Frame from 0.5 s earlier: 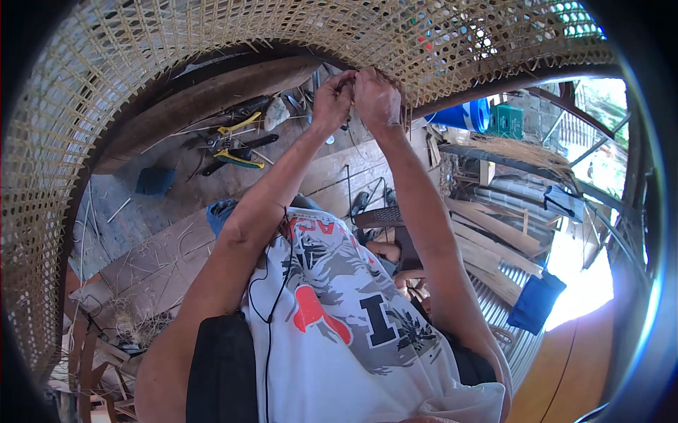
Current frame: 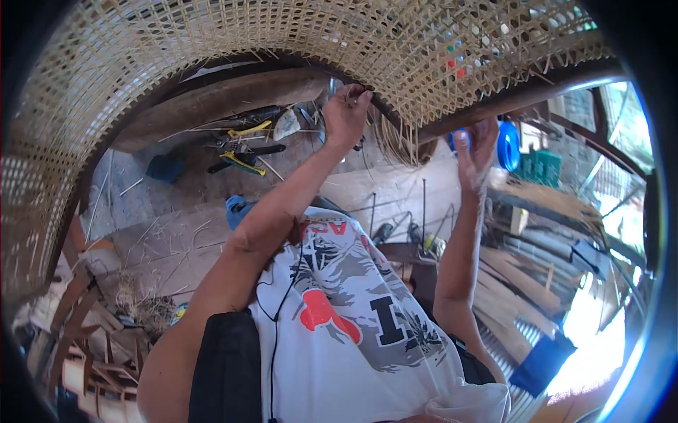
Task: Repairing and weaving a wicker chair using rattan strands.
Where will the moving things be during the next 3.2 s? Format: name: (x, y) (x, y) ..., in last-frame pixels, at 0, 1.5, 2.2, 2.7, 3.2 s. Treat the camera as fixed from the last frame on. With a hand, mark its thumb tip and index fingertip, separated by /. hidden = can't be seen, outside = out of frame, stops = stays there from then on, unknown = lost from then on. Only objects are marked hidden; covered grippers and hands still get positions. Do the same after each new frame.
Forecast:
wooden chair with woven rattan: (302, 23) (314, 21) (363, 24) outside (298, 17)
small awl-like hand tool: (353, 102) hidden hidden (415, 135) (274, 307)
left hand: (351, 100)/(346, 98) (395, 115)/(413, 100) (395, 123)/(412, 112) (390, 130)/(398, 138) (245, 310)/(245, 304)
right hand: (439, 132)/(463, 115) (486, 134)/(489, 121) (496, 154)/(496, 140) (513, 146)/(512, 137) (477, 148)/(484, 133)

